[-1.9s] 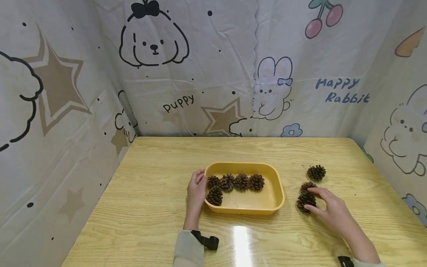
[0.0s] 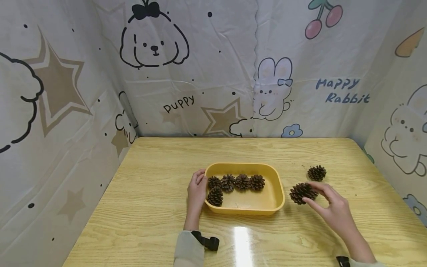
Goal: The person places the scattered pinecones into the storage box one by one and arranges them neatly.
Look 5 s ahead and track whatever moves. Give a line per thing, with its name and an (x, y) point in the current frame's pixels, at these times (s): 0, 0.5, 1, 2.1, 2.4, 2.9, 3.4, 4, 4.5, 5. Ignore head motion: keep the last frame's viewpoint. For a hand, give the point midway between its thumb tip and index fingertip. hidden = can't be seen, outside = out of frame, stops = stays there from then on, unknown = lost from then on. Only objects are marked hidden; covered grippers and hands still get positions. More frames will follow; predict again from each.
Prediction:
dark brown pinecone: (300, 194) (290, 191) (283, 189) (254, 191) (247, 192) (237, 196) (231, 197) stops
right hand: (304, 191) (293, 189) (286, 187) (255, 187) (247, 188) (236, 191) (229, 192) stops

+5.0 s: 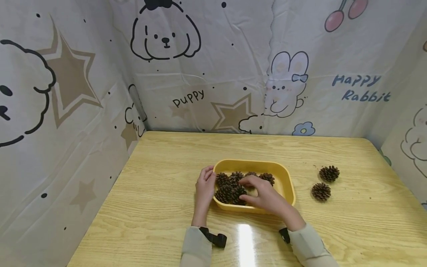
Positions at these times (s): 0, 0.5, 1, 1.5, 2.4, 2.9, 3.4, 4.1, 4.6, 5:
brown pinecone: (321, 191) (321, 191) (321, 191) (321, 191) (321, 191) (322, 192) (322, 190) (319, 187) (316, 186) (312, 184)
right hand: (239, 188) (256, 184) (284, 181) (309, 182) (319, 186) (318, 188) (318, 186) (317, 183) (315, 183) (312, 182)

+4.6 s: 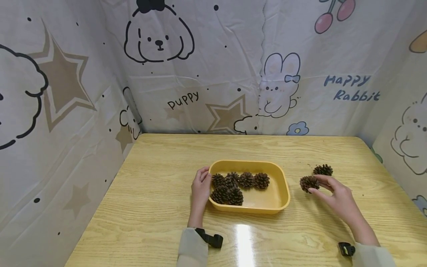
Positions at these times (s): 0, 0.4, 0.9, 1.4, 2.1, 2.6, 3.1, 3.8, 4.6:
brown pinecone: (309, 184) (305, 183) (300, 181) (295, 179) (281, 181) (269, 183) (261, 184) (255, 188) (252, 195)
right hand: (308, 181) (306, 181) (300, 179) (295, 178) (282, 179) (270, 181) (262, 183) (253, 186) (250, 191)

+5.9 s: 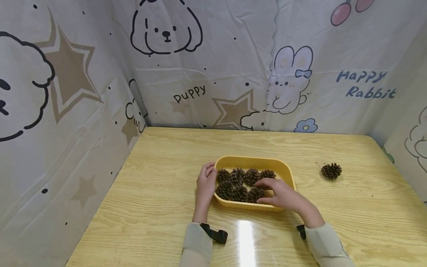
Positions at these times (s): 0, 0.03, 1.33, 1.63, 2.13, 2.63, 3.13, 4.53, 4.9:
right hand: (254, 191) (254, 191) (277, 174) (287, 170) (303, 167) (314, 165) (328, 163) (332, 169) (334, 168)

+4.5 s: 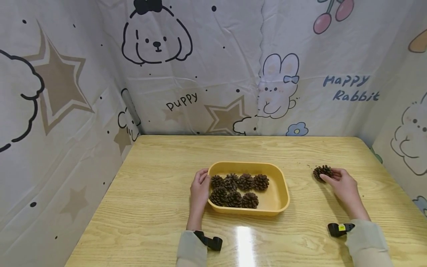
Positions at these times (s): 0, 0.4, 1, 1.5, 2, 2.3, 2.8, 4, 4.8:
brown pinecone: (323, 174) (324, 173) (321, 171) (315, 172) (310, 172) (306, 174) (300, 176) (285, 180) (272, 188)
right hand: (323, 170) (325, 170) (321, 168) (315, 169) (311, 170) (308, 171) (302, 174) (287, 179) (273, 186)

